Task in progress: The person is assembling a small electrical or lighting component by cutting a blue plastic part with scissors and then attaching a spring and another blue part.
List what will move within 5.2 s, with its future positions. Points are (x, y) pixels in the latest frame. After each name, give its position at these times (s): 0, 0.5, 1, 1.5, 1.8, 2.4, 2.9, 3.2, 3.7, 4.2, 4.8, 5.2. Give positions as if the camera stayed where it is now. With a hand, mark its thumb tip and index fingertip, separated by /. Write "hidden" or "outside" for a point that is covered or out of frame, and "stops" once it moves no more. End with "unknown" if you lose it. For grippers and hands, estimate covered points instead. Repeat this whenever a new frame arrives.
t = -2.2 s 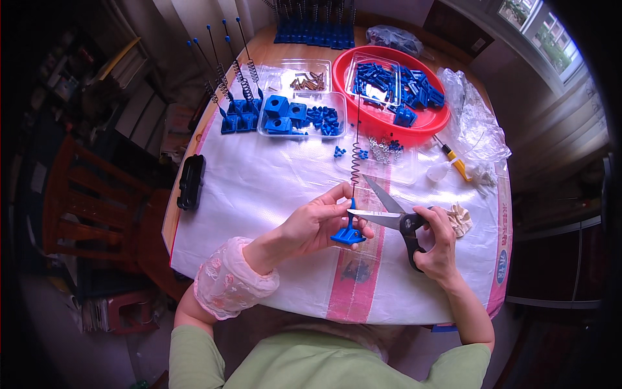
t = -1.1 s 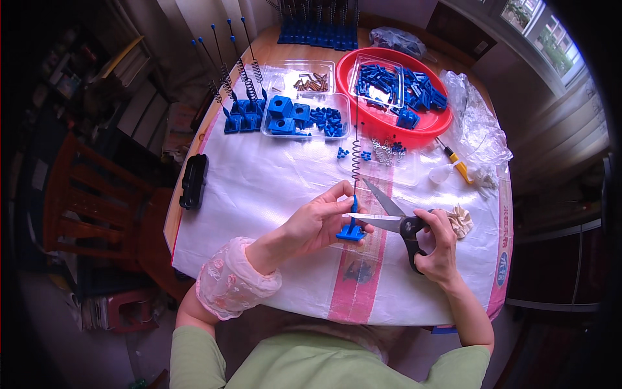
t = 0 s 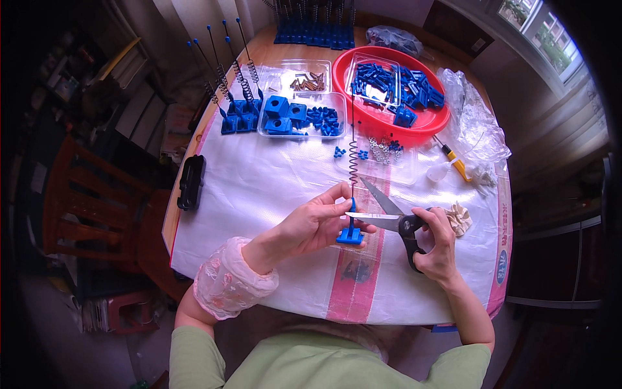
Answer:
spring antenna with blue plastic base: (353, 204) (354, 205) (352, 204) (352, 203) (352, 204) (345, 194) (348, 193) (348, 191) (346, 186) (348, 186) stops
black-handled scissors: (406, 224) (406, 224) (406, 224) (406, 224) (413, 220) (425, 214) (418, 217) (417, 216) (417, 215) (411, 216) (409, 218) (407, 219)
left hand: (348, 199)/(355, 199) (348, 201)/(358, 201) (345, 198)/(356, 193) (346, 198)/(354, 195) (347, 199)/(358, 198) (338, 187)/(347, 184) (344, 187)/(349, 189) (353, 200)/(350, 195) (349, 191)/(350, 191) (344, 189)/(351, 187) (354, 200)/(359, 191) (353, 201)/(358, 191)

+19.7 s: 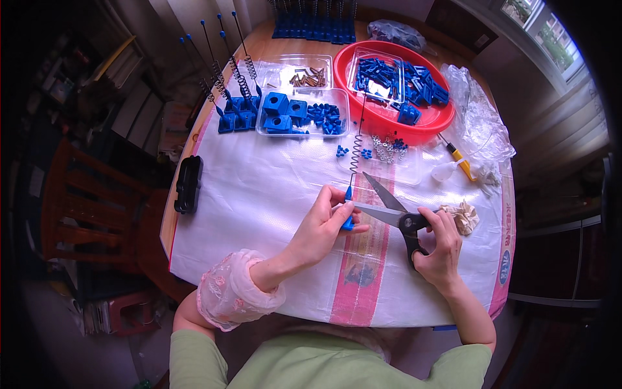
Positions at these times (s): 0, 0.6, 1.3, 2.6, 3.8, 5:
black-handled scissors: (407, 222) (408, 222) (407, 222) (408, 222) (438, 211) (508, 227)
right hand: (424, 243)/(424, 210) (423, 243)/(424, 210) (424, 242)/(423, 209) (424, 243)/(424, 210) (441, 236)/(452, 201) (505, 248)/(516, 232)

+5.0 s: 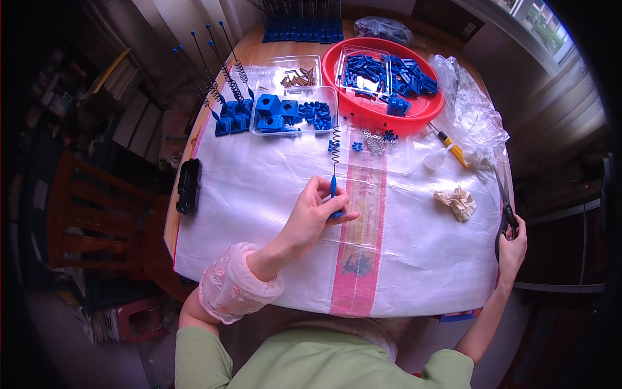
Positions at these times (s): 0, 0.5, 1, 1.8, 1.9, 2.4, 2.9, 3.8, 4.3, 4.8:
black-handled scissors: (507, 212) (510, 208) (522, 198) (421, 196) (416, 198) (410, 198) stops
left hand: (344, 192)/(341, 190) (327, 179)/(337, 193) (344, 189)/(337, 194) (325, 176)/(336, 191) (325, 175)/(336, 190) (327, 177)/(337, 192) (333, 183)/(337, 186) (329, 173)/(336, 190) (348, 196)/(343, 191) (340, 185)/(357, 190)
right hand: (506, 234)/(516, 217) (507, 229)/(518, 211) (504, 211)/(532, 185) (428, 223)/(433, 186) (425, 225)/(428, 188) stops

